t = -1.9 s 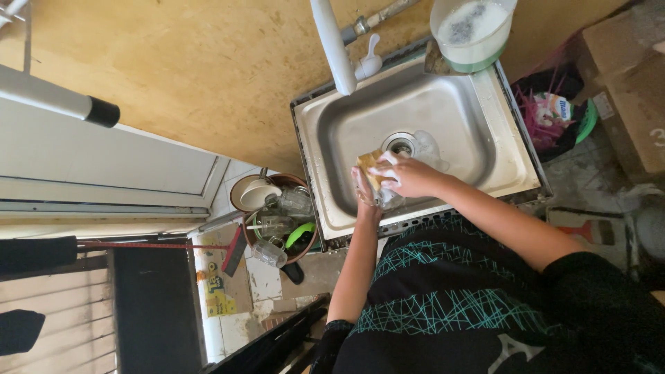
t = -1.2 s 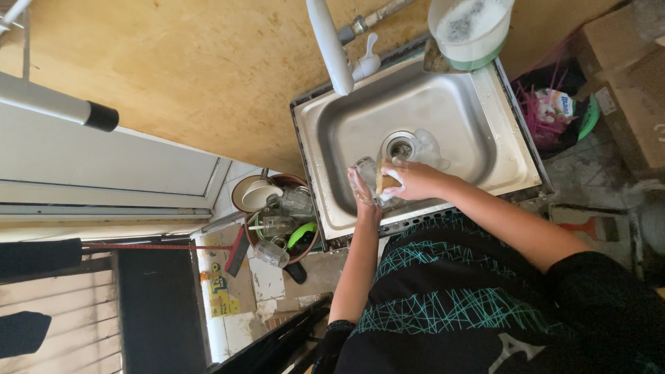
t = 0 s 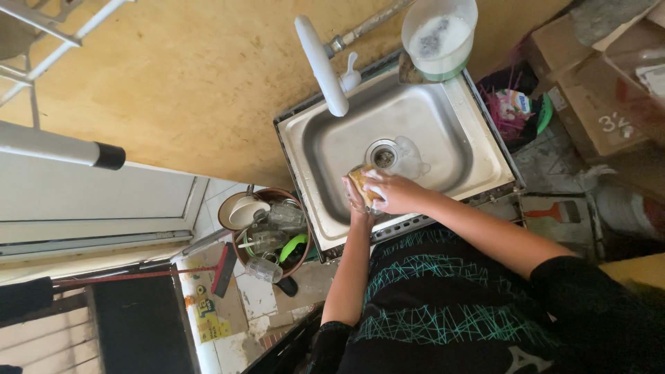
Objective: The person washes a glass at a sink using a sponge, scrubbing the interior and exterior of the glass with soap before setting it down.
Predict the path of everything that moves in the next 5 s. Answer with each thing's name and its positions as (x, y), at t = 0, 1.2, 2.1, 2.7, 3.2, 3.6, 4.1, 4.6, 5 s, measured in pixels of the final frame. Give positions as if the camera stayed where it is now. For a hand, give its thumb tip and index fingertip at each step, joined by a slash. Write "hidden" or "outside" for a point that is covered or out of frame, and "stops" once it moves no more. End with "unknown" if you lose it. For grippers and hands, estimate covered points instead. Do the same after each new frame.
yellow soapy sponge: (363, 184) (364, 181) (358, 166) (354, 172) (357, 173) (358, 168) (351, 196) (353, 190) (353, 196)
left hand: (349, 180)/(340, 173) (350, 165)/(350, 163) (357, 174)/(348, 158) (383, 187)/(325, 158) (378, 188)/(321, 162) (363, 182)/(334, 160) (345, 174)/(361, 173) (348, 173)/(366, 172) (349, 171)/(370, 172)
right hand: (376, 204)/(366, 192) (367, 203)/(353, 173) (372, 186)/(356, 162) (371, 182)/(352, 171) (368, 182)/(349, 170) (370, 181)/(357, 164) (368, 203)/(348, 199) (365, 204)/(355, 197) (360, 207)/(354, 205)

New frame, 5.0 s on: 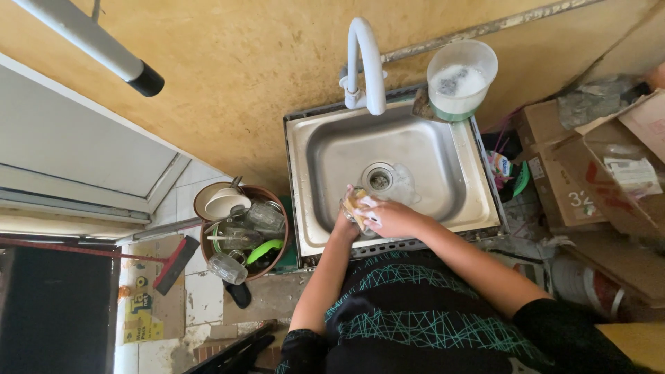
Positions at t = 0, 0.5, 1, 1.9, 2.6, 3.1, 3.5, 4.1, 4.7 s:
clear glass mug: (359, 217) (359, 217) (359, 213) (348, 194) (349, 195) (363, 200) (358, 197) (343, 198) (347, 197)
yellow soapy sponge: (359, 207) (357, 207) (370, 206) (379, 202) (373, 201) (375, 213) (371, 228) (359, 218) (366, 209)
left hand: (351, 186)/(369, 192) (350, 186)/(368, 192) (338, 190)/(361, 193) (314, 184)/(318, 177) (315, 187)/(317, 179) (357, 193)/(350, 169) (344, 193)/(340, 168) (310, 191)/(314, 176) (312, 189)/(318, 176)
right hand: (365, 219)/(357, 217) (364, 225)/(366, 223) (371, 219)/(368, 206) (375, 201)/(374, 197) (364, 200)/(368, 195) (359, 210)/(358, 214) (364, 216)/(362, 219) (365, 229)/(362, 211) (374, 210)/(365, 202)

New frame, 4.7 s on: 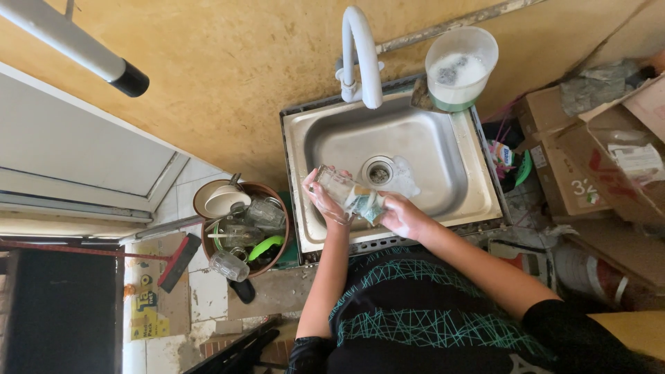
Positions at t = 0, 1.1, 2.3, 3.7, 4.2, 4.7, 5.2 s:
clear glass mug: (346, 191) (347, 188) (350, 195) (361, 193) (361, 193) (361, 192) (355, 193)
yellow soapy sponge: (366, 204) (363, 199) (385, 191) (371, 177) (373, 175) (375, 178) (364, 190)
left hand: (311, 184)/(316, 171) (350, 179)/(324, 175) (322, 183)/(346, 182) (344, 179)/(366, 175) (342, 177)/(368, 174) (342, 177)/(366, 174) (337, 182)/(358, 178)
right hand: (374, 204)/(364, 197) (370, 212)/(360, 193) (367, 177)/(366, 181) (357, 158)/(364, 191) (363, 153)/(367, 192) (366, 158)/(369, 184) (352, 191)/(352, 185)

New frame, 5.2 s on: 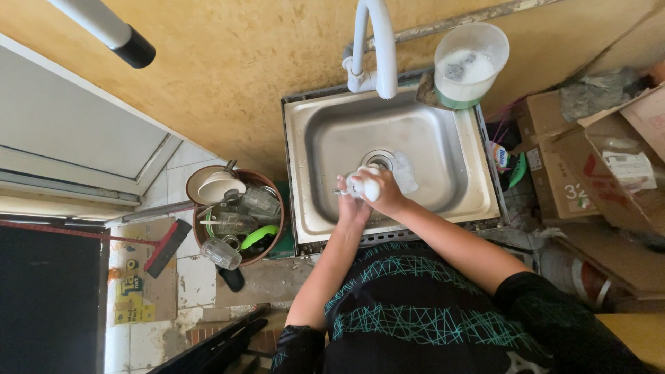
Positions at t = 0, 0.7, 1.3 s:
yellow soapy sponge: (367, 184) (382, 178) (387, 173)
left hand: (338, 174)/(360, 172) (325, 173)/(345, 170) (324, 174)/(345, 171)
right hand: (354, 184)/(355, 178) (384, 141)/(381, 181) (383, 184)/(388, 155)

